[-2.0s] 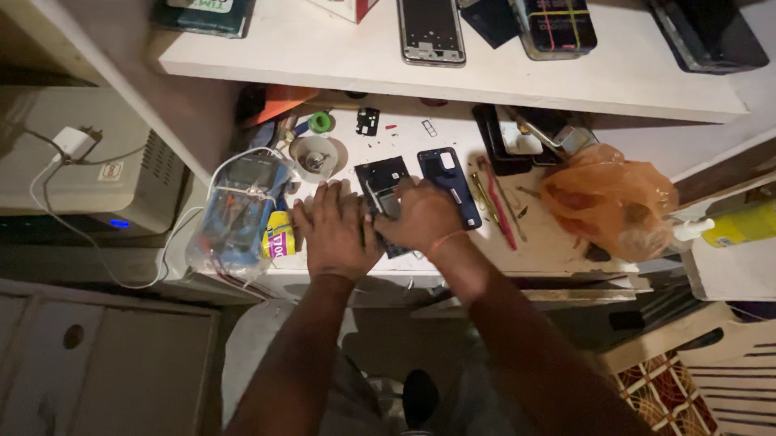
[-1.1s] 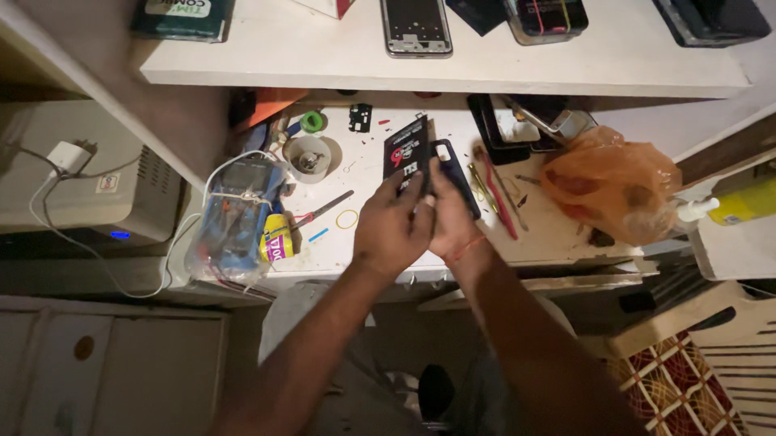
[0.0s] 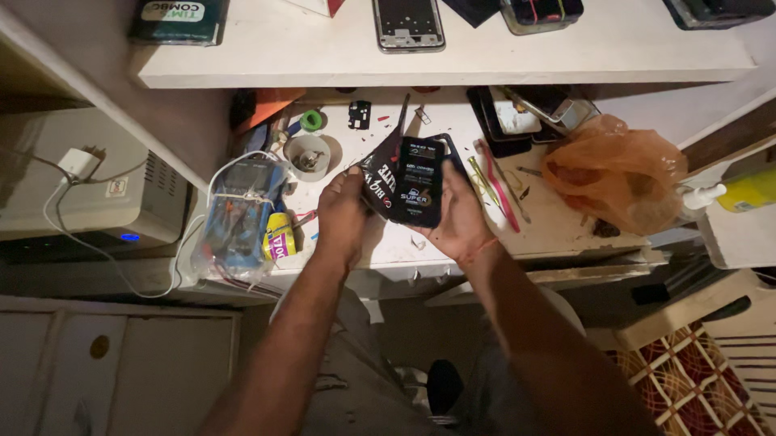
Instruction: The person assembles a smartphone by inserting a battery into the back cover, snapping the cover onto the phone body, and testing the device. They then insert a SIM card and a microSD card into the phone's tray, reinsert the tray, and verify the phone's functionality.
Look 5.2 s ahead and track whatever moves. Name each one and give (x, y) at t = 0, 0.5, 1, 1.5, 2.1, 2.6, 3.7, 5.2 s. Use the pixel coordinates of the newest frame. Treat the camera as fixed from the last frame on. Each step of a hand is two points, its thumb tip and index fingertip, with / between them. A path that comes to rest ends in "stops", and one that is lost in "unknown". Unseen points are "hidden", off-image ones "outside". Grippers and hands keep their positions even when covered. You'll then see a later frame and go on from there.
smartphone body: (418, 182) (432, 174) (474, 181) (438, 198) (455, 201) (445, 207) (442, 207) (432, 211)
black printed packaging card: (382, 170) (382, 154) (368, 167) stops
left hand: (355, 167)/(374, 176) (340, 173)/(358, 168) (343, 178)/(326, 172) (424, 208)/(424, 201) (418, 223)/(431, 239) (421, 232)/(446, 247) (440, 239)/(449, 250) (404, 215)/(402, 202)
right hand: (444, 167)/(412, 171) (435, 176)/(426, 159) (480, 181)/(475, 174) (446, 201)/(437, 190) (465, 196)/(452, 195) (453, 203)/(440, 206) (453, 201)/(446, 200) (440, 203)/(427, 201)

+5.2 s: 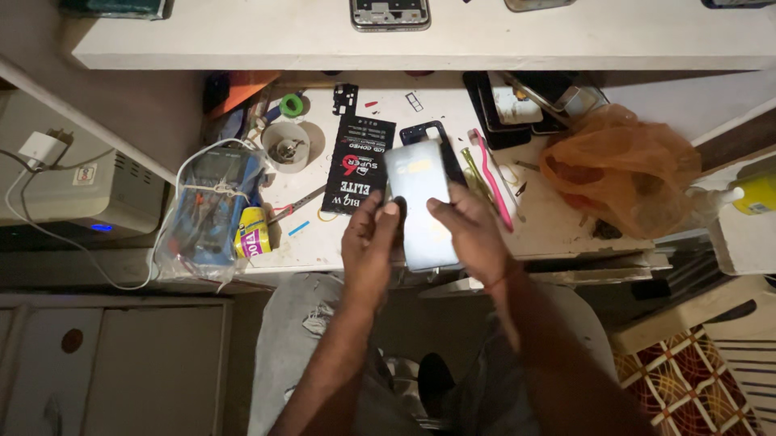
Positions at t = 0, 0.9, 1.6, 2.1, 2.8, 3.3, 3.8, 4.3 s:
smartphone body: (422, 206) (382, 216) (380, 213) (383, 214) (392, 210) stops
blue phone back cover: (432, 136) (435, 167) (422, 169) (387, 200) stops
left hand: (391, 209)/(391, 194) (345, 199)/(392, 190) (333, 204)/(390, 187) (352, 201)/(397, 196) (409, 215)/(412, 194) (401, 214)/(410, 189) (407, 214)/(406, 187) (389, 196)/(407, 186)
right hand: (430, 198)/(417, 194) (451, 204)/(473, 193) (446, 201)/(452, 193) (414, 237)/(422, 225) (406, 253)/(412, 226) (399, 258)/(409, 223) (398, 256)/(404, 213) (398, 257)/(401, 219)

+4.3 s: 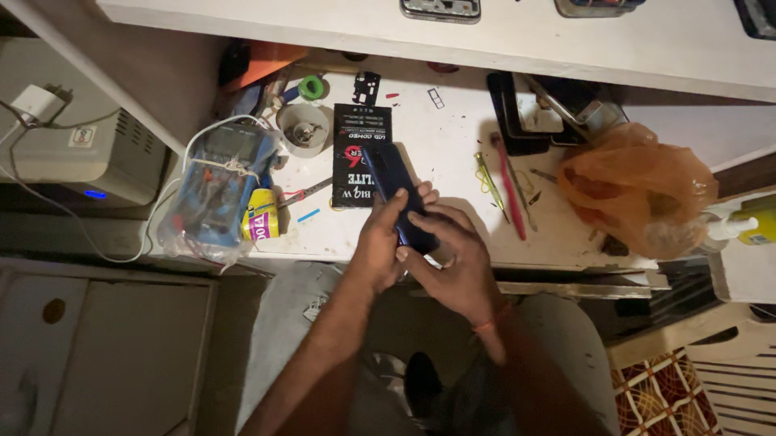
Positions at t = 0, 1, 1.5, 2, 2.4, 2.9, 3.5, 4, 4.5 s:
smartphone body: (399, 201) (396, 195) (421, 178) (419, 174) (421, 191) (416, 194) (417, 184) (421, 187) (426, 196)
blue phone back cover: (400, 197) (396, 195) (421, 178) (419, 174) (421, 191) (416, 194) (417, 184) (421, 187) (426, 196)
left hand: (400, 192)/(418, 183) (391, 194)/(422, 177) (416, 212)/(426, 207) (407, 201)/(418, 209) (402, 194)/(415, 198) (392, 185)/(404, 197) (395, 168)/(411, 184) (400, 169)/(415, 167) (405, 168)/(414, 178)
right hand: (405, 254)/(412, 216) (438, 222)/(436, 230) (456, 210)/(454, 215) (453, 212)/(451, 219) (449, 206)/(451, 230) (440, 208)/(437, 222) (435, 183)/(439, 200) (441, 175)/(435, 189) (465, 155)/(453, 163)

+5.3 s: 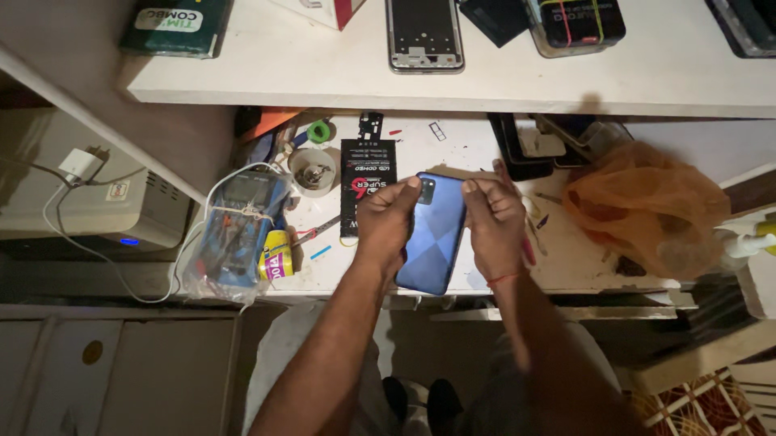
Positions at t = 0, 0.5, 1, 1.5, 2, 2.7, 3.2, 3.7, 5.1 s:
smartphone body: (432, 234) (438, 237) (436, 238) (451, 222) (436, 209) (441, 195) (437, 180) (442, 183) (451, 194)
blue phone back cover: (432, 234) (438, 237) (436, 238) (451, 222) (436, 209) (441, 195) (437, 180) (442, 183) (451, 194)
left hand: (416, 181)/(425, 185) (422, 180)/(435, 184) (415, 177)/(423, 189) (428, 189)/(441, 189) (408, 177)/(424, 183) (414, 186)/(430, 194) (418, 197)/(426, 198) (412, 183)/(427, 205) (443, 205)/(437, 183)
right hand: (468, 185)/(457, 196) (472, 185)/(455, 199) (466, 186)/(452, 204) (484, 178)/(466, 194) (460, 192)/(452, 205) (466, 191)/(456, 208) (461, 193)/(451, 216) (474, 186)/(459, 220) (497, 197)/(504, 176)

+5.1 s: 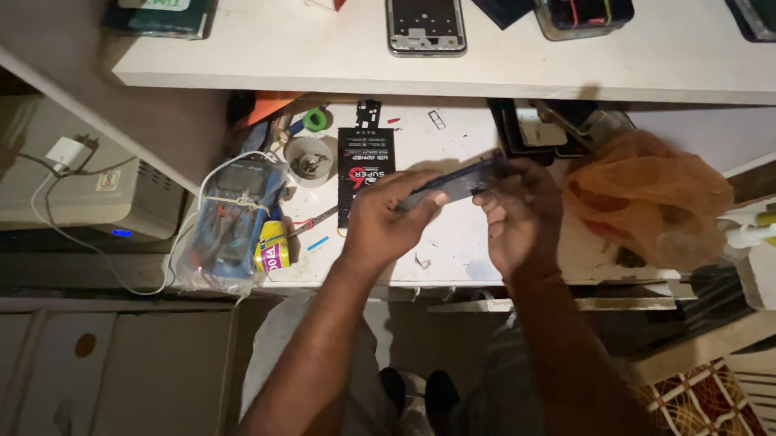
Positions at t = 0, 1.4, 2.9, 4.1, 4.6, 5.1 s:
smartphone body: (451, 184) (441, 203) (442, 198) (437, 209) (442, 199) (435, 202)
blue phone back cover: (451, 184) (441, 203) (442, 198) (437, 209) (442, 199) hidden
left hand: (442, 196)/(437, 173) (431, 212)/(429, 197) (416, 188)/(418, 176) (427, 194)/(428, 186) (414, 186)/(413, 167) (394, 169)/(411, 167)
right hand: (497, 187)/(505, 166) (455, 199)/(454, 192) (458, 188)/(459, 181) (441, 198)/(443, 190) (457, 197)/(460, 188) (457, 192)/(453, 184)

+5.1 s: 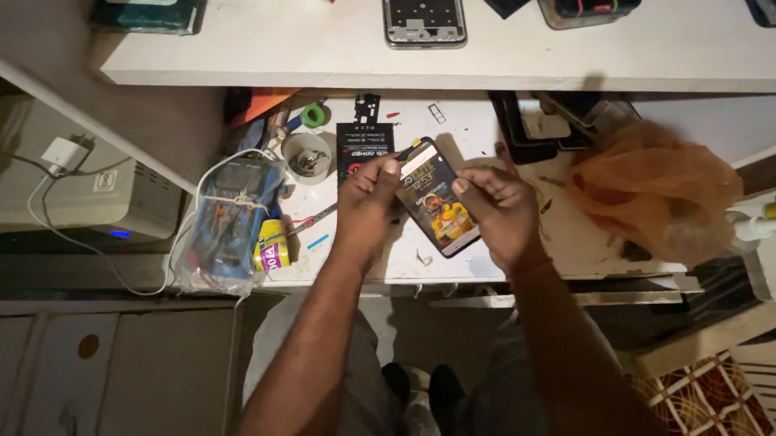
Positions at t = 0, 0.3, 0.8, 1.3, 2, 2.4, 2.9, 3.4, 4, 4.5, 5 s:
smartphone body: (436, 197) (433, 199) (419, 189) (412, 186) (418, 188) (418, 189) (429, 194) (427, 191) (416, 187) (421, 189) (428, 194)
left hand: (394, 164)/(411, 161) (367, 156)/(406, 154) (370, 156)/(412, 153) (364, 152)/(404, 149) (370, 154)/(411, 152) (370, 153)/(412, 152) (384, 158)/(422, 156) (381, 157)/(423, 155) (368, 153)/(405, 147) (374, 154)/(415, 152) (384, 157)/(425, 159)
right hand: (458, 187)/(454, 179) (460, 188)/(457, 180) (455, 203)/(444, 175) (441, 249)/(438, 172) (446, 211)/(444, 173) (447, 211)/(447, 168) (417, 207)/(431, 177) (446, 192)/(440, 169) (448, 226)/(429, 170) (437, 212)/(431, 179) (430, 201)/(431, 184)

